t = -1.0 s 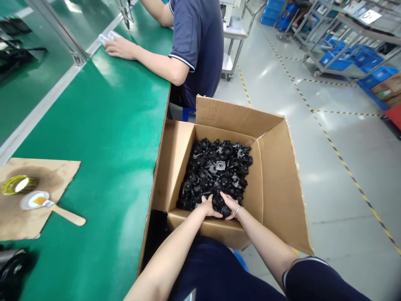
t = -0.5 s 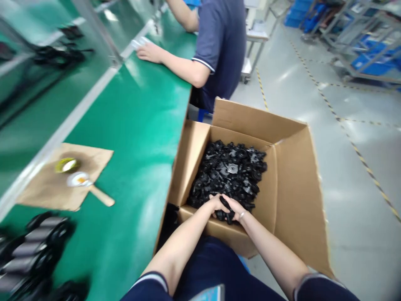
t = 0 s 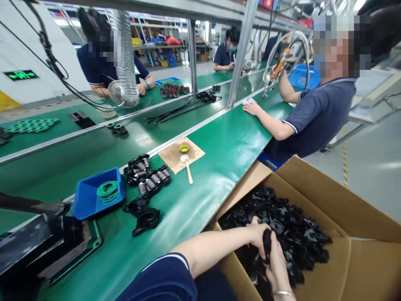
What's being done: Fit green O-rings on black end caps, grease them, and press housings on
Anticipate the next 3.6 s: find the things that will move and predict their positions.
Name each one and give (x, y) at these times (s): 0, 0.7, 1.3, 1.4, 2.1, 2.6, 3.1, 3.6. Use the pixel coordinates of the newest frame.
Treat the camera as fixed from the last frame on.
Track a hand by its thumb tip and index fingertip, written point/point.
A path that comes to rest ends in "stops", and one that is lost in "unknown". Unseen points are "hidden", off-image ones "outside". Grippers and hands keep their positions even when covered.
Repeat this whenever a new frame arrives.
bunch of black plastic housings: (267, 247) (165, 211) (151, 213) (144, 216) stops
left hand: (268, 269)/(273, 233) (165, 228)/(159, 198) outside outside outside outside outside outside

